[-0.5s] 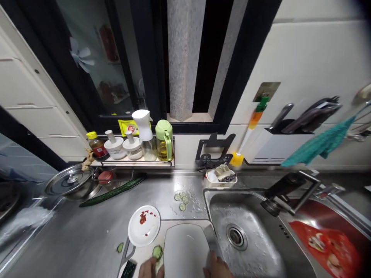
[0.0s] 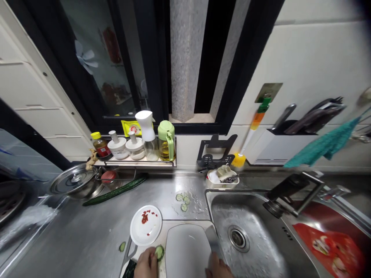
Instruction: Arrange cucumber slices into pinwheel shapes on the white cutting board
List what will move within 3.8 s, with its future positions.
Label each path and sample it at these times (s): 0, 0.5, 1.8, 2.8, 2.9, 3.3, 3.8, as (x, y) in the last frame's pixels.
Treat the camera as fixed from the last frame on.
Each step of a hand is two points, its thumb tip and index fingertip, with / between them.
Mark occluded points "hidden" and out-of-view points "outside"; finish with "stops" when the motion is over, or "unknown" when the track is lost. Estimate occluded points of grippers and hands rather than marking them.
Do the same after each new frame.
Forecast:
cucumber half slice: (159, 252) (164, 253) (186, 250) (185, 229) stops
cucumber half slice: hidden hidden (189, 252) (188, 242) (188, 241) (188, 238) (189, 237)
left hand: (154, 252)/(154, 251) (164, 251)/(162, 258) (188, 245)/(185, 247) (182, 226)/(184, 225) (181, 226)/(184, 226) (176, 243)/(185, 232) (178, 245)/(185, 232)

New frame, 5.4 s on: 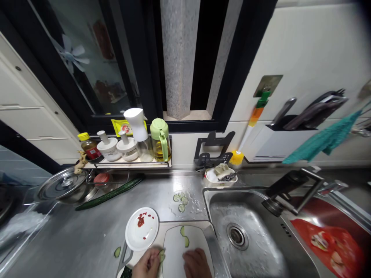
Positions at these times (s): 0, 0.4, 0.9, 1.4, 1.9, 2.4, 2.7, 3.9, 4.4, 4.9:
cucumber half slice: hidden (178, 261) (182, 261) (180, 250) (181, 238) stops
right hand: (189, 263)/(183, 257) (182, 259)/(182, 261) (187, 261)/(185, 260) (191, 248)/(189, 253) (190, 231)/(188, 234) (188, 230)/(188, 232) (188, 230)/(187, 231) (196, 252)/(193, 254) unknown

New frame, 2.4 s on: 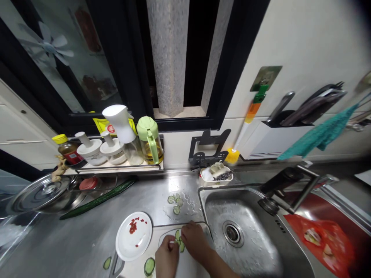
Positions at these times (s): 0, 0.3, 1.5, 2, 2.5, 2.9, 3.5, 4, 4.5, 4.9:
cucumber half slice: (150, 266) (150, 266) (150, 266) (150, 266) (151, 265) (169, 270) outside (193, 274) (197, 265) (197, 264)
right hand: (183, 234)/(183, 236) (183, 233)/(182, 235) (192, 256)/(188, 258) unknown

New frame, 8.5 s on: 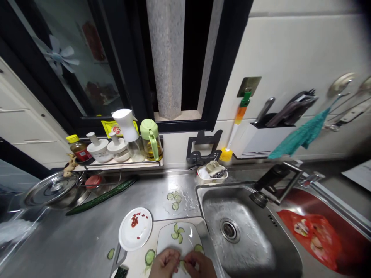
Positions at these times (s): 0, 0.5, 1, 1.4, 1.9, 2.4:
cucumber half slice: (181, 263) (193, 266) (193, 256) stops
left hand: (178, 252)/(179, 261) (193, 263)/(191, 259) (188, 250)/(190, 251) (188, 248)/(193, 251) stops

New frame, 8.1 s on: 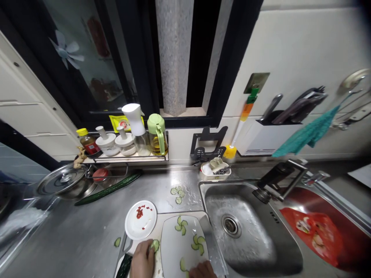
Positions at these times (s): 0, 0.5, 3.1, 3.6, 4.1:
cucumber half slice: (155, 245) (159, 249) hidden hidden (181, 275)
left hand: (152, 246)/(153, 242) (158, 247)/(155, 253) unknown

